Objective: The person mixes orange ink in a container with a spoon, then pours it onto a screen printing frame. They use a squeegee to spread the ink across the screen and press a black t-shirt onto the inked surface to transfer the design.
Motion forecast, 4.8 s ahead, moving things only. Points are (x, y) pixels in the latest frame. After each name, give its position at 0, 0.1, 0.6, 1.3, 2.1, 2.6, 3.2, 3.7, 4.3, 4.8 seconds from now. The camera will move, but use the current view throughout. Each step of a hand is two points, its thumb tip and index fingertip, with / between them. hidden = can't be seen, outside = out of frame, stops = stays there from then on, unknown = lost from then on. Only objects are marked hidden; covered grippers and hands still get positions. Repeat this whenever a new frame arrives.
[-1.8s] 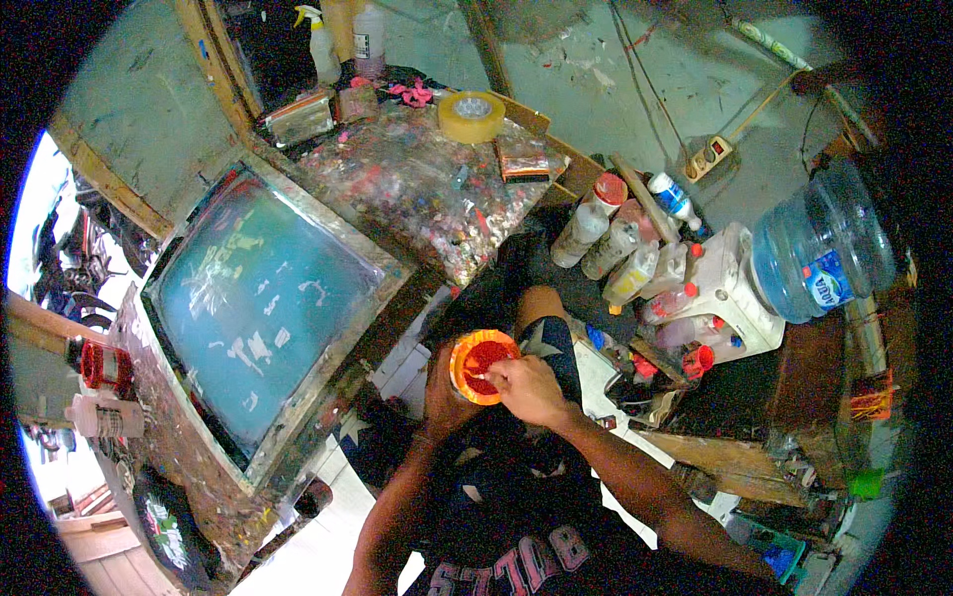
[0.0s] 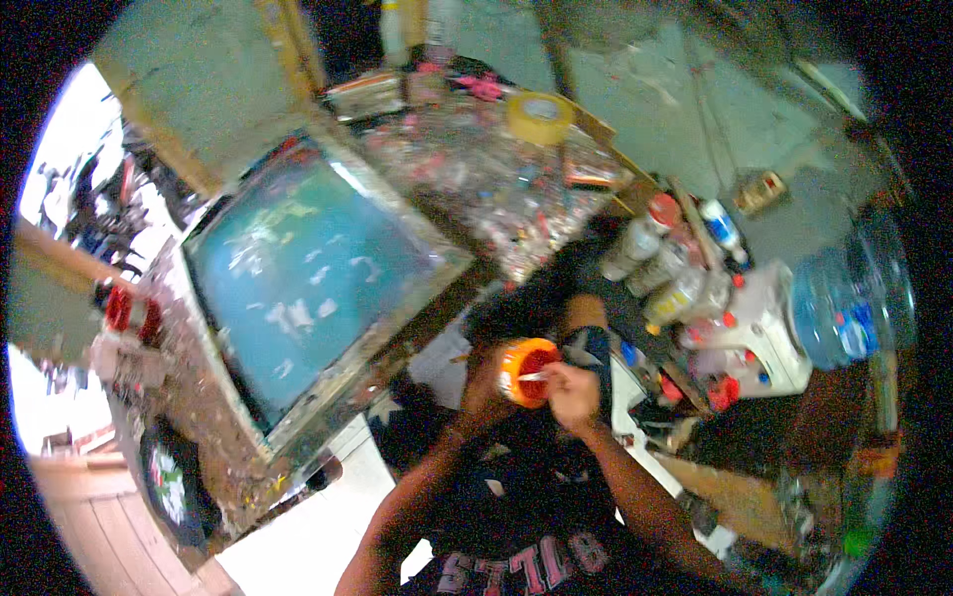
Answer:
orange ink container: (529, 372) (531, 370) (528, 360) (522, 360) (508, 362) (526, 365) stops
ink-covered spoon: (533, 377) (549, 373) (534, 351) (538, 367) (508, 369) (525, 370) (537, 348) (528, 369) (524, 366) (532, 376)
left hand: (543, 392)/(543, 353) (540, 384)/(540, 349) (540, 379)/(530, 340) (531, 378)/(517, 342) (523, 381)/(517, 347) (532, 390)/(520, 344) (535, 385)/(524, 338) (534, 379)/(521, 336) (528, 383)/(516, 336) (533, 384)/(525, 338)
right hand: (548, 374)/(542, 368) (551, 373)/(551, 368) (545, 356)/(545, 351) (540, 369)/(542, 369) (513, 380)/(515, 377) (533, 373)/(535, 376) (543, 363)/(546, 365) (535, 371)/(540, 370) stops

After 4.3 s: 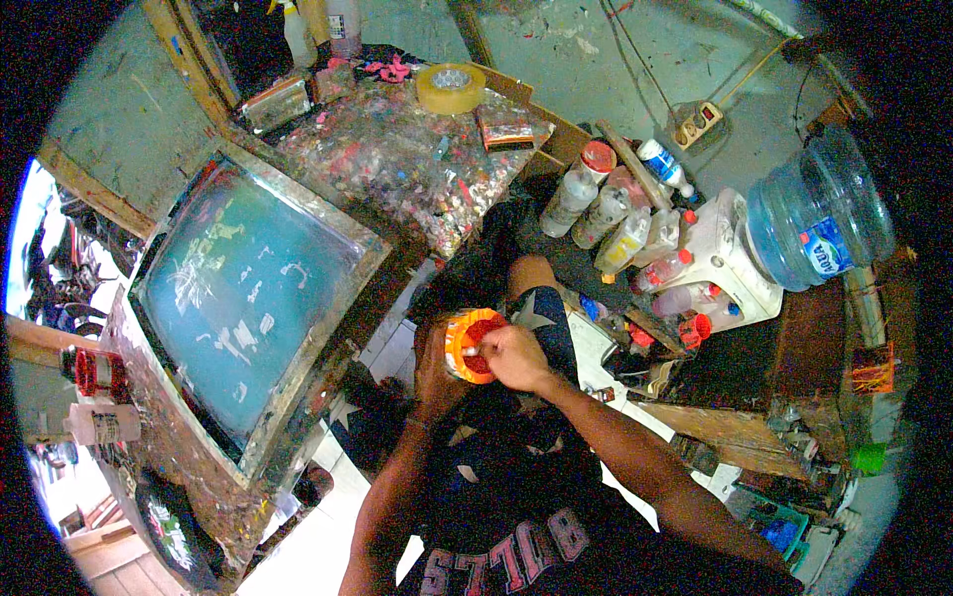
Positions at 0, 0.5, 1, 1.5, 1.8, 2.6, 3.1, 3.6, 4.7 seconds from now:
orange ink container: (475, 346) (476, 345) (477, 345) (475, 344) (474, 344) (472, 341) (484, 337) (475, 320) (481, 307)
ink-covered spoon: (475, 350) (486, 358) (484, 333) (478, 336) (478, 345) (484, 332) (494, 345) (513, 302) (537, 260)
left hand: (484, 366)/(460, 322) (489, 366)/(468, 322) (485, 369)/(458, 324) (488, 363)/(465, 320) (484, 363)/(461, 320) (485, 365)/(444, 310) (486, 354)/(454, 310) (505, 339)/(455, 298) (509, 333)/(442, 285)
right hand: (485, 354)/(488, 355) (493, 353)/(496, 355) (491, 346)/(494, 348) (488, 346)/(491, 347) (491, 352)/(492, 354) (503, 344)/(500, 329) (515, 336)/(504, 340) (575, 292)/(559, 292) (629, 263)/(610, 256)

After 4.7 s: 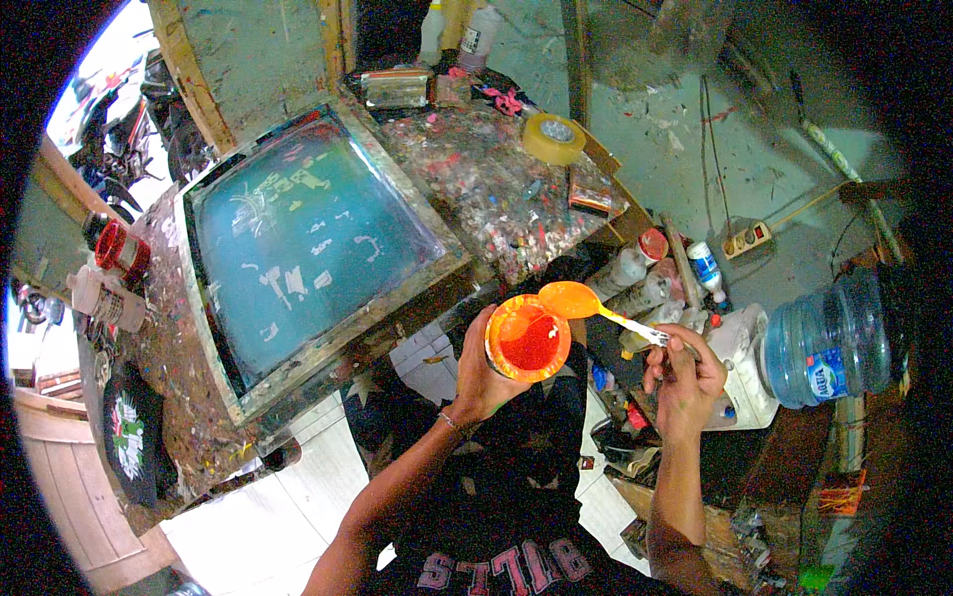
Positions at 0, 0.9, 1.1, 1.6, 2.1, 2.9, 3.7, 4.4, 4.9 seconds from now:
orange ink container: (527, 340) (523, 359) (521, 364) (504, 371) (500, 370) (500, 367) (499, 367) (509, 367) (510, 355)
ink-covered spoon: (602, 311) (544, 345) (525, 370) (507, 382) (513, 374) (503, 376) (504, 369) hidden hidden
left hand: (543, 370)/(500, 309) (523, 380)/(497, 322) (516, 386)/(498, 331) (501, 395)/(484, 340) (500, 392)/(487, 343) (503, 391)/(486, 343) (503, 391)/(488, 347) (528, 393)/(526, 361) (529, 395)/(517, 348)
right hand: (673, 336)/(658, 327) (568, 365)/(561, 354) (543, 367)/(538, 366) (521, 378)/(515, 375) (517, 374)/(514, 370) (510, 372)/(506, 371) (515, 372)/(510, 368) (534, 369)/(533, 368) (534, 370)/(536, 367)

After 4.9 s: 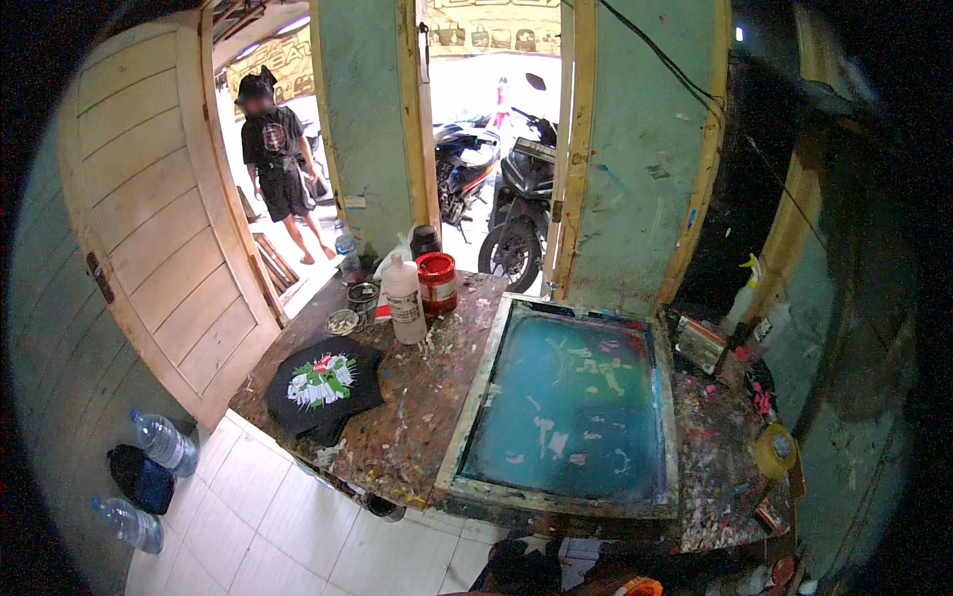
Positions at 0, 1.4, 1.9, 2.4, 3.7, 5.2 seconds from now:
orange ink container: (640, 587) (623, 593) (620, 594) (620, 594) (618, 593) (610, 588)
left hand: outside/(649, 586) outside/(635, 578) outside/(630, 574) outside/(630, 574) stops

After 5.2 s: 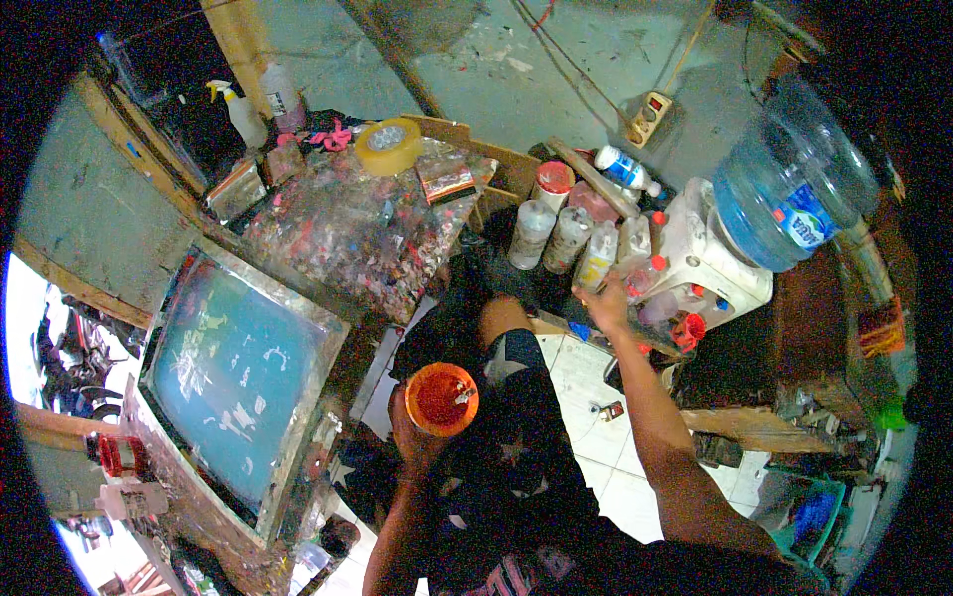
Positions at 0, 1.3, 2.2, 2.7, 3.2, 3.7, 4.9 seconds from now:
orange ink container: (441, 399) (464, 387) (459, 395) (457, 392) (450, 388) (435, 388) (465, 398)
translucent plastic jerrycan with yellow label: (596, 261) (552, 454) (543, 465) (541, 462) (531, 444) (615, 300) (595, 268)
left hand: (457, 415)/(422, 380) (476, 403)/(424, 371) (478, 408)/(445, 376) (471, 403)/(438, 373) (476, 407)/(427, 373) (463, 407)/(411, 376) (478, 420)/(438, 375)
right hand: (571, 285)/(604, 269) (534, 426)/(543, 402) (514, 422)/(529, 422) (511, 422)/(525, 423) (527, 435)/(526, 394) (619, 302)/(637, 286) (483, 407)/(494, 386)

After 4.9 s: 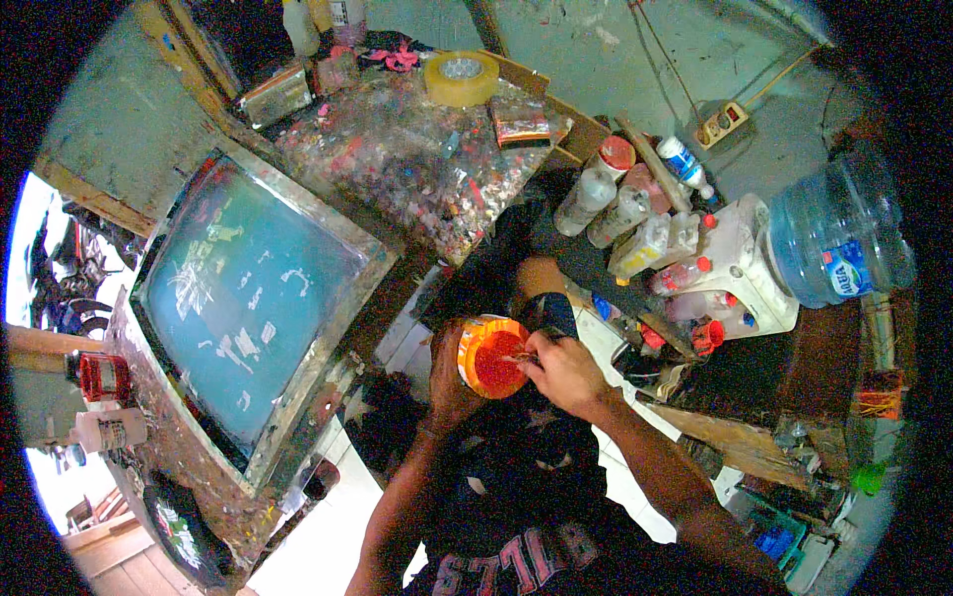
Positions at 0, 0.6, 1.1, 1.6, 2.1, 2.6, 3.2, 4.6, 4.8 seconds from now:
orange ink container: (493, 356) (492, 350) (494, 348) (504, 335) (504, 336) (509, 331) (501, 337) (490, 349) (488, 350)
ink-covered spoon: (517, 358) (500, 374) (495, 372) (491, 371) (494, 377) (490, 377) (482, 360) (493, 380) (504, 349)
left hand: (501, 381)/(470, 327) (507, 372)/(485, 323) (518, 369)/(513, 324) (524, 355)/(497, 309) (526, 359)/(497, 313) (527, 355)/(497, 310) (519, 356)/(498, 311) (506, 370)/(483, 326) (502, 370)/(478, 326)
right hand: (517, 370)/(530, 349) (509, 361)/(516, 359) (512, 355)/(516, 353) (521, 341)/(529, 341) (525, 345)/(527, 345) (524, 342)/(531, 339) (519, 338)/(524, 337) (503, 365)/(509, 366) (507, 361)/(512, 355)

